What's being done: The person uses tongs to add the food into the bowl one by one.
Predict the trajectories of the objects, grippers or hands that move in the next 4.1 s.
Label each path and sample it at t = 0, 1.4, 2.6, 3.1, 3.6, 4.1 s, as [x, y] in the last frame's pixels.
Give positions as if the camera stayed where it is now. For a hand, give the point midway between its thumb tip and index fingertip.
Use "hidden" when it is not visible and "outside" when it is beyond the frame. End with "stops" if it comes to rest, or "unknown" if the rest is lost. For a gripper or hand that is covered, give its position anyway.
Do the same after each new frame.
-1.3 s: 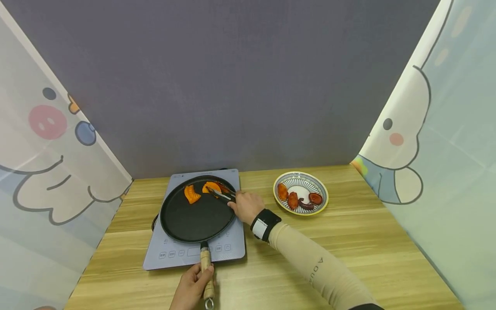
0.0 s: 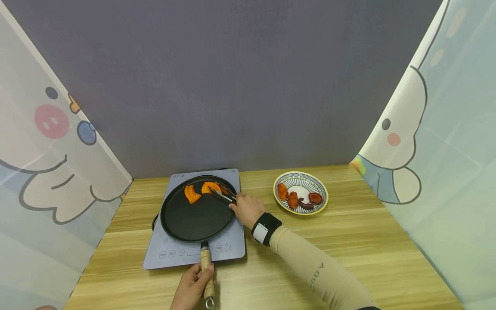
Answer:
metal tongs: [225, 195] [231, 195] [256, 199] [270, 198] [279, 198] [280, 198]
right hand: [233, 206] [242, 206] [267, 213] [281, 213] [290, 213] [292, 214]

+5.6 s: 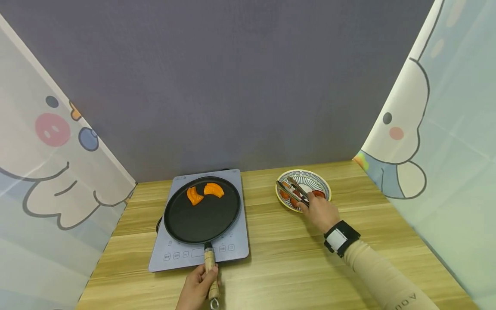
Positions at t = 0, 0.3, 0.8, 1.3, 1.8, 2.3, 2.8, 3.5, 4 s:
red-orange chicken wing: [285, 190] [285, 190] [285, 190] [286, 188] [288, 185] stops

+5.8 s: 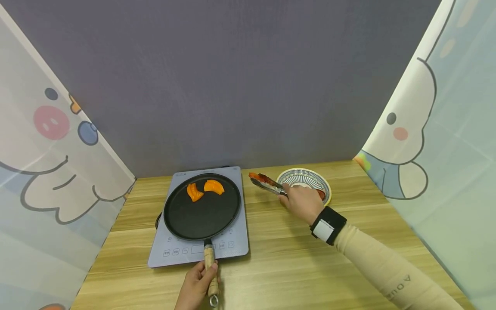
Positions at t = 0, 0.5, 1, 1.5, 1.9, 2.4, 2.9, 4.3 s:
metal tongs: [270, 185] [253, 193] [243, 200] [229, 206] [222, 206] [212, 209] [203, 212] [205, 218]
red-orange chicken wing: [257, 177] [239, 186] [228, 194] [213, 200] [206, 200] [197, 203] [188, 207] [185, 213]
right hand: [283, 198] [267, 206] [256, 211] [242, 220] [230, 216] [220, 219] [209, 220] [213, 228]

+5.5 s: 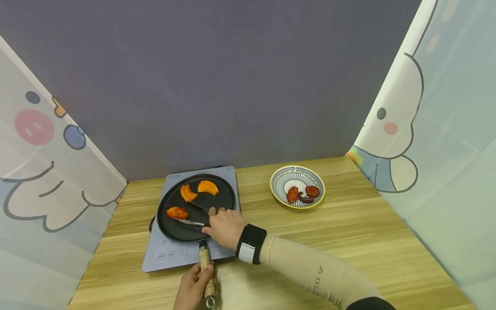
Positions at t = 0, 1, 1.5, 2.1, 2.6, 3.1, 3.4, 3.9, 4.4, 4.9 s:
metal tongs: [198, 216] [203, 212] [219, 205] [241, 194] [260, 195] [280, 191] [286, 194] [293, 196] [301, 200] [301, 199]
right hand: [204, 224] [213, 218] [229, 210] [250, 203] [267, 204] [289, 199] [296, 203] [305, 207] [312, 212] [311, 211]

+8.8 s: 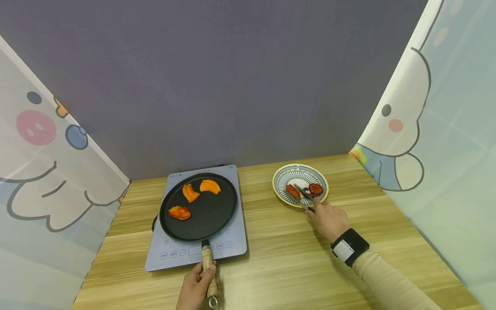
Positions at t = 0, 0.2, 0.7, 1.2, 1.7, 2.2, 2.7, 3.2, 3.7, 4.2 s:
metal tongs: [304, 199] [305, 199] [306, 198] [307, 198] [306, 197] [305, 196] [306, 196] [304, 194] [299, 190] [288, 187]
red chicken wing: [293, 191] [295, 192] [295, 191] [294, 191] [294, 190] [294, 190] [294, 189] [291, 187] [287, 182] [275, 180]
right hand: [314, 211] [314, 210] [315, 211] [317, 211] [317, 211] [316, 211] [316, 210] [315, 206] [310, 201] [300, 201]

